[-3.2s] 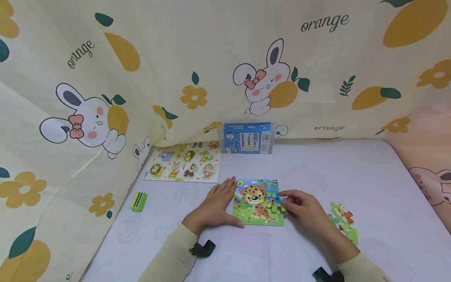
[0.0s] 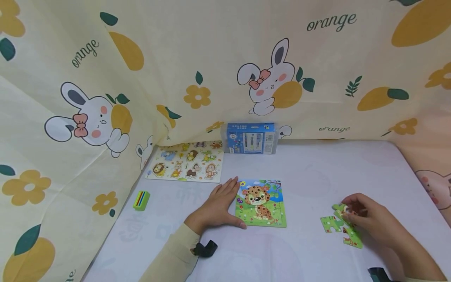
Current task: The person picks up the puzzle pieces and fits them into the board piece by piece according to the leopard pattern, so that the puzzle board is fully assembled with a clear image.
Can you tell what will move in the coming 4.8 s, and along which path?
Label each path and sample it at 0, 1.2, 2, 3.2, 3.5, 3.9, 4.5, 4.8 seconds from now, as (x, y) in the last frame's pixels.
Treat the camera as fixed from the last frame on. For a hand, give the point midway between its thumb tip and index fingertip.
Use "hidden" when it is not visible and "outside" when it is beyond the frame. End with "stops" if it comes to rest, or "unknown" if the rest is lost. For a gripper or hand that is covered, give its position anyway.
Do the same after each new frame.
leopard body puzzle piece: (342, 211) (263, 212) stops
right hand: (345, 208) (272, 210) (265, 213) (280, 210) (310, 196) (347, 189) (330, 222) (329, 224)

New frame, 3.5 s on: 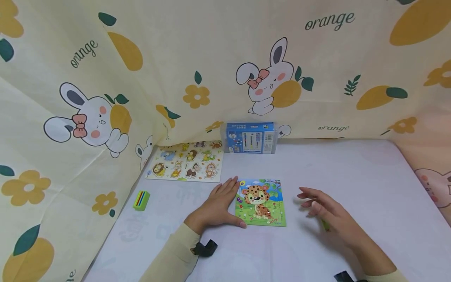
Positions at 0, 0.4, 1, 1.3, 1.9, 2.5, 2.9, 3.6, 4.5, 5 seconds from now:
green grass puzzle piece: (326, 225) (326, 225) (330, 223) (329, 222) (296, 221) (272, 216) (250, 210) (244, 211) stops
right hand: (309, 195) (346, 188) (329, 221) (329, 223) (299, 219) (276, 209) (253, 204) (246, 204) (258, 203) (302, 189)

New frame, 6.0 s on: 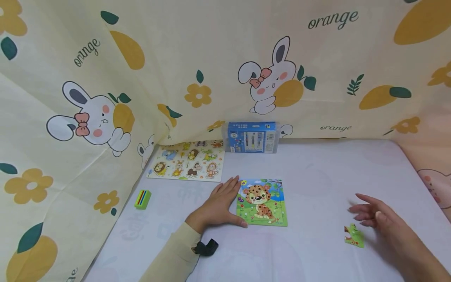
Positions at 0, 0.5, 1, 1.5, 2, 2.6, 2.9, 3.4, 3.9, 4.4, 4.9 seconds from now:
green leopard tail puzzle piece: (354, 236) (354, 235) (349, 228) (322, 219) (290, 215) (276, 212) stops
right hand: (366, 201) (352, 235) (344, 224) (321, 212) (294, 208) (279, 206) (279, 210) (287, 209) (305, 202) (315, 192) (319, 181)

